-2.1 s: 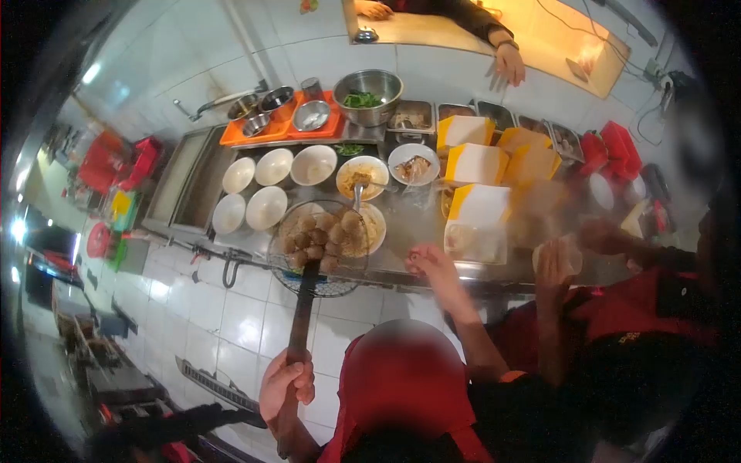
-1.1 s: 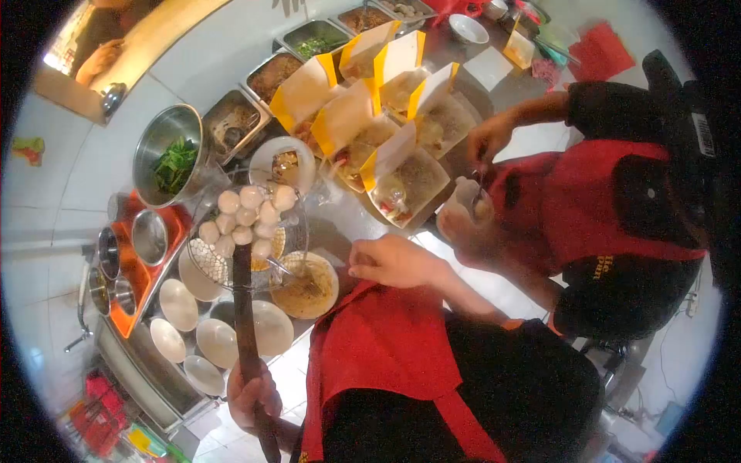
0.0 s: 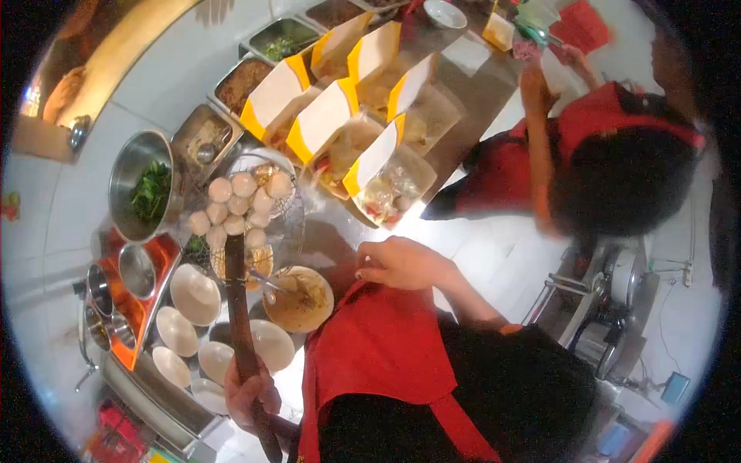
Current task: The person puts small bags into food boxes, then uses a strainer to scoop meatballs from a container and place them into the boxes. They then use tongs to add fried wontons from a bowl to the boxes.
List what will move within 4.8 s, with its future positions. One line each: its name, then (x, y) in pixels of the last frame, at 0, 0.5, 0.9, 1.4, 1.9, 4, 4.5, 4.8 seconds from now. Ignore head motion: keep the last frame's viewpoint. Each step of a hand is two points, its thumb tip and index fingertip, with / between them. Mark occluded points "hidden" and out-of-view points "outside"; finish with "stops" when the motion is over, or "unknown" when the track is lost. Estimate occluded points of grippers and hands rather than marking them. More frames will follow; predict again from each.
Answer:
wire strainer with wooden handle: (235, 249) (220, 196) (242, 121) (280, 93) (307, 219) (188, 255) (206, 250) (216, 219)
left hand: (252, 373)/(253, 358) (250, 344)/(247, 321) (305, 213)/(305, 208) (396, 202)/(375, 193) (479, 304)/(459, 294) (238, 375)/(253, 384) (259, 368)/(256, 358) (263, 354)/(265, 332)
right hand: (362, 272)/(363, 262) (483, 91)/(479, 91) (502, 42)/(502, 47) (488, 46)/(485, 46) (403, 10)/(398, 9) (505, 161)/(499, 158) (459, 255)/(457, 258) (469, 194)/(465, 194)

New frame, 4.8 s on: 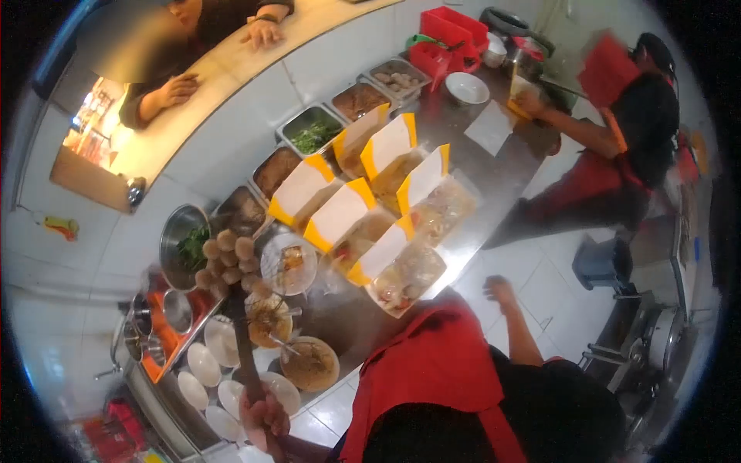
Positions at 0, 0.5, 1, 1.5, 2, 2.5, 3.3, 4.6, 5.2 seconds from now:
wire strainer with wooden handle: (236, 299) (260, 270) (333, 231) (332, 222) (319, 235) (373, 325) (328, 384) (337, 338) (298, 296)
metal fork: hidden hidden hidden hidden hidden hidden (375, 317) (381, 268) (332, 237)
left hand: (255, 399)/(261, 384) (280, 374)/(287, 362) (400, 337)/(407, 322) (391, 282)/(393, 275) (371, 289)/(369, 285) (427, 358)/(422, 346) (403, 439)/(397, 427) (396, 391)/(391, 378) (377, 342)/(370, 335)
right hand: (489, 278)/(485, 277) (511, 200)/(510, 197) (492, 39)/(489, 38) (470, 39)/(468, 37) (469, 39)/(466, 37) (492, 31)/(491, 24) (395, 302)/(381, 302) (418, 248)/(404, 250) (364, 216)/(349, 216)

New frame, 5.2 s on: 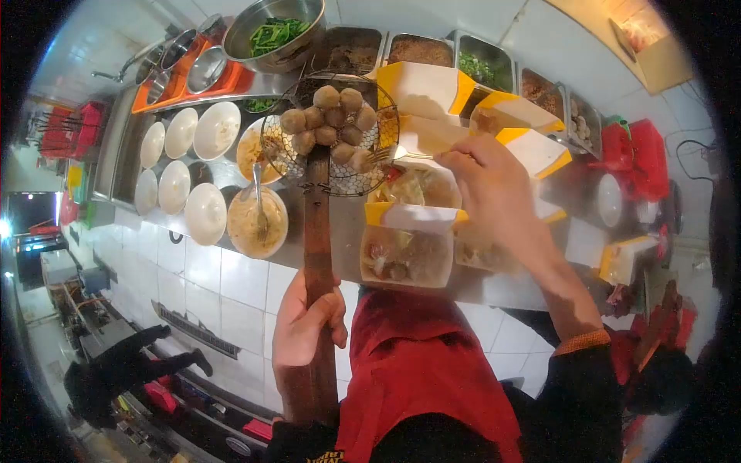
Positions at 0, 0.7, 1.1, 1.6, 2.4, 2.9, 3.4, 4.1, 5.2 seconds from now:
wire strainer with wooden handle: (317, 164) (319, 144) (324, 132) (345, 109) (512, 163) (592, 253) (592, 306) (560, 305) (513, 277)
metal fork: (415, 155) (429, 143) (424, 105) (453, 76) (544, 308) (572, 380) (573, 393) (551, 387) (544, 290)
small clear plastic bag: (507, 250) (507, 250) (507, 250) (507, 250) (507, 250) (507, 250) (507, 245) (484, 246) hidden
left hand: (332, 293)/(333, 277) (321, 270)/(325, 256) (314, 271)/(319, 255) (320, 251)/(323, 233) (491, 296)/(496, 279) (528, 355)/(541, 342) (524, 272)/(531, 266) (491, 283)/(484, 263) (501, 341)/(500, 337)
right hand: (464, 178)/(454, 160) (474, 168)/(462, 148) (471, 128)/(459, 109) (501, 104)/(494, 88) (467, 350)/(494, 346) (522, 398)/(541, 400) (535, 411)/(550, 411) (518, 407)/(532, 405) (551, 318)/(552, 298)

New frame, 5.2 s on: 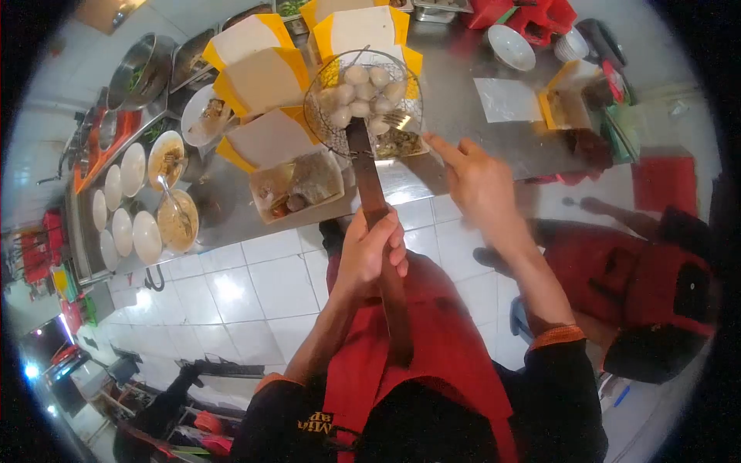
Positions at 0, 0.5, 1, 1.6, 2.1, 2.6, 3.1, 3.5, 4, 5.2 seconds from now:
wire strainer with wooden handle: (358, 133) (340, 122) (343, 118) (348, 121) (346, 128) (347, 128) (337, 141) (329, 143) (335, 129) (389, 106)
metal fork: (417, 131) (414, 123) (431, 121) (444, 132) (421, 132) (438, 122) (409, 132) (424, 142) (424, 129) (470, 112)
left hand: (394, 211)/(395, 209) (383, 190)/(382, 192) (387, 183)/(385, 185) (387, 190)/(386, 187) (388, 192)/(386, 190) (386, 191)/(390, 192) (389, 202)/(383, 205) (383, 200)/(382, 207) (385, 198)/(386, 206) (418, 190)/(418, 192)
right hand: (454, 161)/(433, 135) (448, 152)/(427, 126) (458, 153)/(446, 127) (463, 163)/(457, 136) (443, 162)/(432, 135) (458, 156)/(452, 127) (435, 157)/(423, 139) (443, 157)/(433, 142) (449, 154)/(443, 137) (478, 126)/(476, 144)

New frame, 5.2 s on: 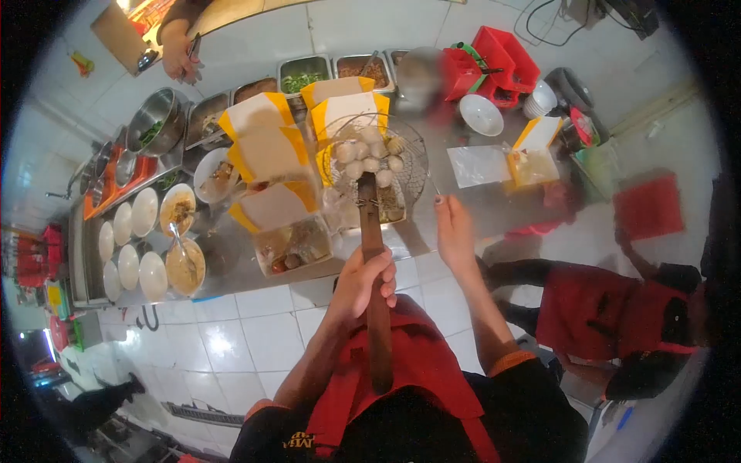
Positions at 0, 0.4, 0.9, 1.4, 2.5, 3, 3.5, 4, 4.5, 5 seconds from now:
wire strainer with wooden handle: (367, 188) (410, 155) (492, 105) (490, 115) (418, 159) (368, 162) (349, 164) (332, 169) stops
metal fork: (433, 185) hidden hidden hidden (478, 179) (429, 173) (411, 162) (395, 151) (384, 137) (377, 137)
yellow and white food box: (368, 194) (368, 194) (368, 194) (368, 194) (379, 205) (358, 211) (360, 207) (372, 201) stops
left hand: (388, 250)/(389, 251) (431, 224)/(429, 226) (451, 156)/(453, 155) (393, 143)/(389, 144) (387, 165)/(393, 169) (374, 169)/(386, 167) (374, 178)/(384, 176) (349, 187)/(363, 189) (351, 192)/(366, 193) (351, 193)/(365, 197)
right hand: (439, 197)/(439, 211) (443, 228)/(448, 220) (519, 190)/(523, 170) (523, 197)/(521, 182) (484, 235)/(478, 214) (435, 232)/(428, 216) (402, 239)/(399, 219) (411, 174)/(411, 168) (403, 146)/(393, 130) (403, 145)/(390, 127)

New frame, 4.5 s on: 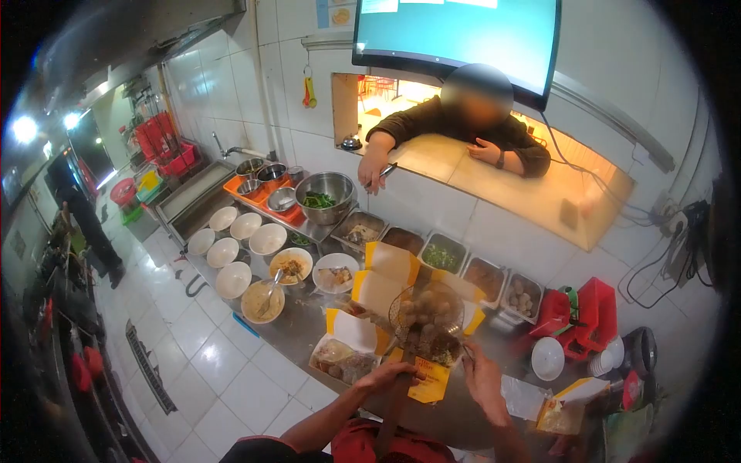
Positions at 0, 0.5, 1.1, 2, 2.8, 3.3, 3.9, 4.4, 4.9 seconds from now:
wire strainer with wooden handle: (413, 339) (411, 341) (414, 335) (412, 334) (414, 329) (415, 328) (421, 323) (437, 299) (454, 285)
metal fork: (461, 344) (456, 341) (468, 327) (461, 323) (458, 343) (472, 363) (481, 337) (488, 328) (460, 356)
yellow and white food box: (421, 380) (421, 379) (422, 376) (421, 375) (424, 373) (428, 372) (433, 369) (447, 360) (452, 361)
yellow and white food box: (440, 330) (440, 330) (440, 330) (440, 330) (440, 330) (440, 330) (440, 330) (440, 330) (457, 335)
left hand: (413, 363)/(421, 370) (412, 364)/(419, 372) (411, 368)/(416, 375) (410, 367)/(413, 375) (408, 364)/(409, 372) (410, 362)/(414, 371) (418, 357)/(420, 366) (431, 334)/(435, 344) (449, 313)/(450, 323)
right hand: (468, 357)/(469, 343) (468, 357)/(469, 339) (477, 339)/(478, 325) (472, 333)/(470, 322) (474, 357)/(469, 346) (484, 378)/(483, 369) (491, 349)/(489, 340) (499, 329)/(491, 328) (473, 364)/(469, 363)

